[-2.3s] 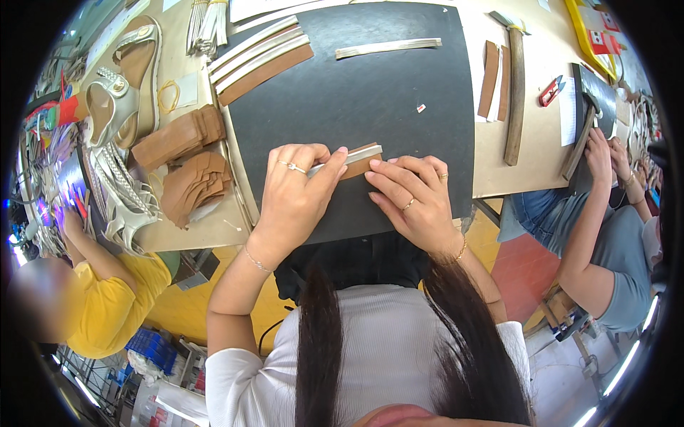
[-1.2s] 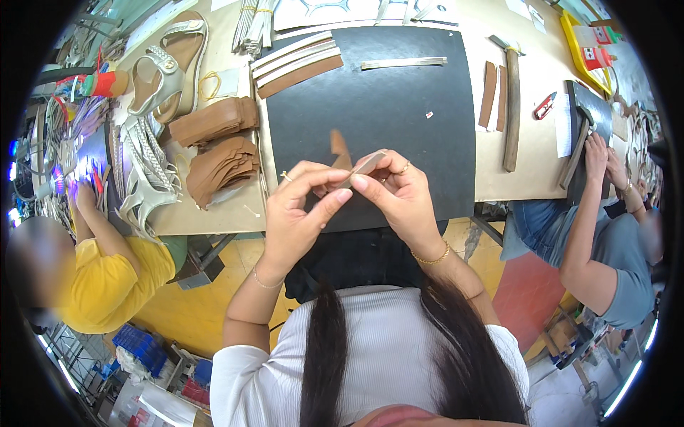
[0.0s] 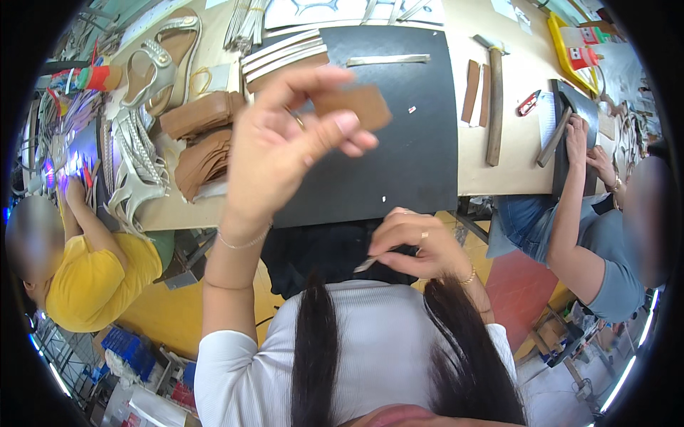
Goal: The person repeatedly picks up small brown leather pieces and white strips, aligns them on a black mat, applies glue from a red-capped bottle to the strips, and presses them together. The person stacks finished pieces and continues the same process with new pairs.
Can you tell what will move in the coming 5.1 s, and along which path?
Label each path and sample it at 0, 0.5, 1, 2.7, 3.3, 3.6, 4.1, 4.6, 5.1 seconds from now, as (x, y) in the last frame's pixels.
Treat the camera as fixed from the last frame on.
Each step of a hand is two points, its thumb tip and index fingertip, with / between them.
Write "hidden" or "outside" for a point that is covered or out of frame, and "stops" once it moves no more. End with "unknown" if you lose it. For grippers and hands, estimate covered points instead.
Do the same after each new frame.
white metallic strip: (369, 262) (340, 130) (326, 140) (354, 216) (357, 201) (374, 181) (389, 147) (367, 171) (369, 202)
notched brown leather piece: (353, 109) (354, 129) stops
red-capped glue bottle: (579, 58) (579, 58) (585, 56) (418, 104) (467, 88) (469, 96) (496, 97) (627, 140) (466, 79)
left hand: (346, 118)/(342, 83) (338, 159)/(340, 136) (313, 120)/(319, 116) (348, 195)/(356, 177) (351, 182)/(358, 164) (346, 181)/(355, 164) (386, 168)/(372, 112) (364, 147)/(369, 141) (362, 178)/(364, 176)
right hand: (379, 254)/(376, 250) (378, 155)/(370, 132) (583, 53)/(574, 46) (385, 165)/(407, 65) (417, 144)/(439, 47) (437, 141)/(484, 54) (528, 160)/(517, 47) (640, 234)/(639, 106) (532, 75)/(463, 29)

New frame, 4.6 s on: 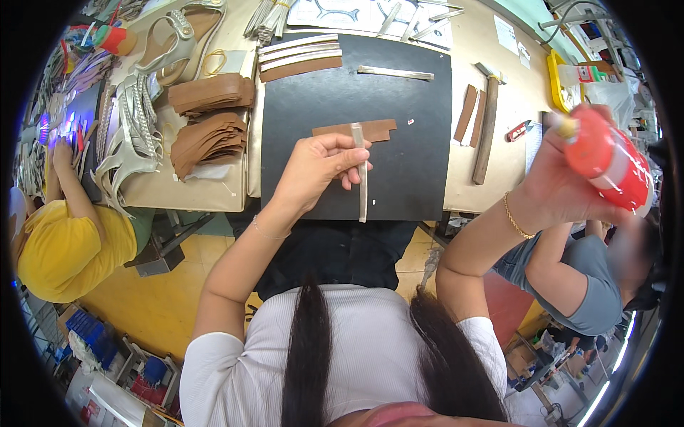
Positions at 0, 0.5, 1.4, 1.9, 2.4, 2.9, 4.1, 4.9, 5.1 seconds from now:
white metallic strip: (362, 173) (364, 201) (370, 196) (371, 193) (367, 183) (370, 181) (341, 153) (367, 123) (373, 125)
red-capped glue bottle: (607, 160) (468, 97) (471, 92) (455, 117) (483, 143) (463, 118) (539, 66) (572, 103) (573, 97)
left hand: (363, 149)/(367, 146) (360, 175)/(361, 175) (368, 175)/(368, 167) (367, 169)/(370, 162) (360, 162)/(364, 153) (366, 159)/(370, 151) (331, 134)/(334, 127) (353, 107)/(353, 98) (358, 109)/(347, 89)
right hand: (618, 244)/(621, 130) (526, 99)/(470, 54) (488, 132)/(478, 48) (467, 167)/(442, 82) (553, 154)/(462, 83) (498, 153)/(470, 77) (545, 73)/(541, 51) (576, 103)/(577, 99) (576, 89)/(573, 84)

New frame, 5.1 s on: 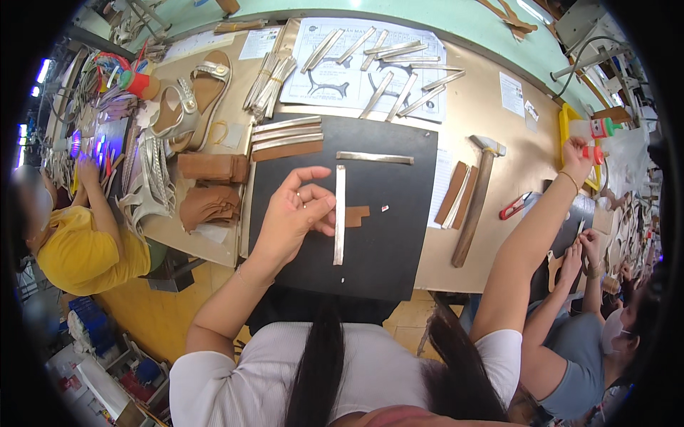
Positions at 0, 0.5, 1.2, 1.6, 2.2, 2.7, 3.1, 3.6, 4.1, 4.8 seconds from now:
white metallic strip: (340, 216) (314, 242) (298, 187) (345, 120) (335, 99) stops
white metallic strip: (375, 158) (375, 158) (375, 158) (371, 155) (367, 160) (349, 220) (336, 219) (314, 226) stops
left hand: (331, 197)/(326, 174) (307, 225)/(292, 187) (296, 171)/(283, 146) (340, 103)/(337, 76) (337, 72)/(330, 58) (323, 106)/(327, 95) (291, 245)/(296, 229) (298, 255)/(300, 240) (293, 254)/(291, 246) (297, 262)/(294, 256)
right hand: (590, 145)/(587, 140) (341, 240)/(327, 243) (359, 216)/(356, 207) (382, 162)/(382, 154) (369, 166)/(376, 165) (349, 224)/(361, 214) (337, 221)/(343, 215) (315, 220)/(326, 223) stops

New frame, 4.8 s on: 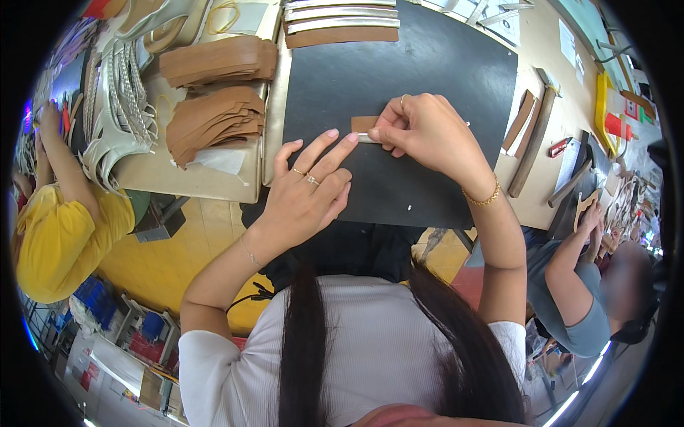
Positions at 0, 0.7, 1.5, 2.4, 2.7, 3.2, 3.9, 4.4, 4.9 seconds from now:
white metallic strip: (370, 138) (402, 137) (401, 134) (407, 135) (407, 135) (417, 137) (416, 136) (408, 143) (411, 115)
notched brown leather piece: (366, 124) (381, 121) (370, 119) (374, 118) (375, 119) (380, 116) (389, 113) (381, 115) (395, 100)
left hand: (342, 186)/(341, 179) (356, 172)/(365, 140) (373, 173)/(381, 134) (389, 179)/(400, 136) (390, 179)/(399, 136) (388, 178)/(401, 136) (337, 178)/(335, 136) (337, 187)/(342, 154) (259, 163)/(247, 131)
right hand: (375, 129)/(387, 137) (426, 135)/(431, 135) (427, 130)/(429, 129) (434, 124)/(440, 130) (429, 123)/(446, 125) (441, 116)/(464, 118) (432, 120)/(451, 106) (413, 117)/(406, 99) (414, 100)/(422, 100)

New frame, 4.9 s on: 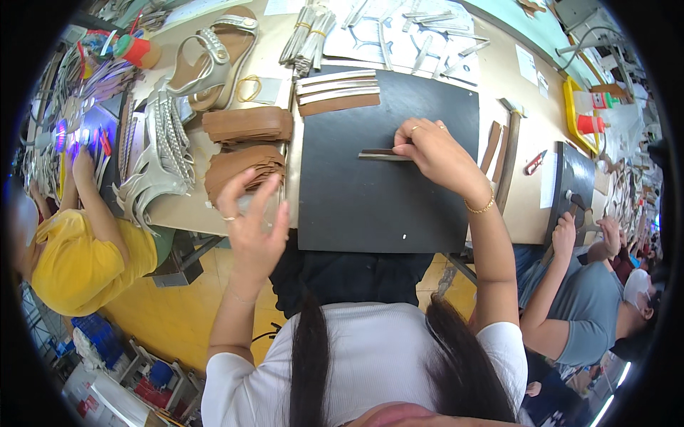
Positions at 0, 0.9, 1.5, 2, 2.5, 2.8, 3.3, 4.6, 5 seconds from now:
white metallic strip: (389, 157) (381, 124) (353, 114) (347, 101) stops
notched brown leather piece: (385, 152) (389, 134) (355, 125) (338, 114) (351, 110) stops
fanned stack of brown leather pieces: (243, 172) (243, 172) (243, 172) (246, 173) (258, 192) (251, 184) (256, 181) (240, 202) (248, 184)
left hand: (282, 204)/(274, 178) (267, 176)/(255, 147) (269, 175)/(257, 146) (226, 163)/(222, 151) (249, 210)/(245, 169) (244, 208)/(238, 173) (244, 189)/(251, 164) (223, 214)/(229, 182) (232, 197)/(237, 165)
right hand: (398, 149)/(404, 148) (400, 130)/(415, 94) (373, 124)/(393, 96) (364, 117)/(380, 100) (344, 195)/(340, 185) (333, 220)/(329, 212) (245, 112)/(252, 92) (260, 113)/(261, 111) (275, 139)/(301, 99)

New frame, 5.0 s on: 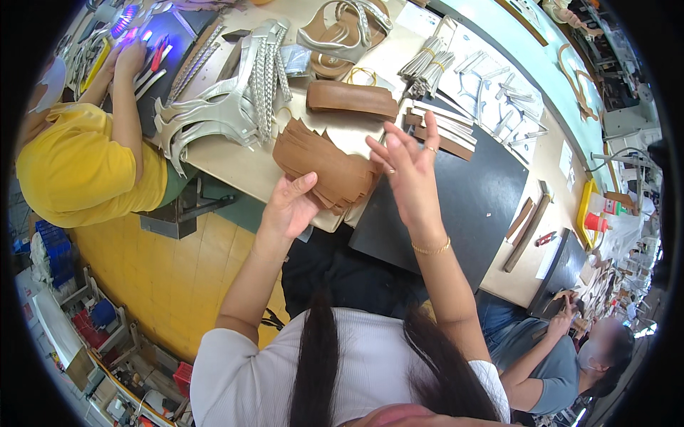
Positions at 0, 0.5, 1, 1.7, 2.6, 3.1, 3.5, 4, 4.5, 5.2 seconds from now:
white metallic strip: (478, 98) (478, 98) (478, 98) (478, 98) (490, 106) (519, 165) (467, 206) (463, 206) (440, 164) (455, 144)
left hand: (311, 173)/(317, 143) (237, 158)/(238, 125) (322, 229)/(319, 213) (293, 190)/(287, 182) (291, 218)/(291, 202) (304, 264)/(297, 252) (405, 234)/(412, 209) (427, 220)/(439, 206) (419, 183)/(434, 198) (443, 159)/(438, 154)
right hand: (388, 140)/(409, 115) (342, 151)/(369, 128) (368, 158)/(390, 132) (417, 210)/(424, 199) (494, 104)/(495, 98) (518, 170)/(516, 155) (467, 215)/(485, 191) (459, 217)/(490, 188) (484, 208)/(507, 186) (559, 223)/(573, 215)

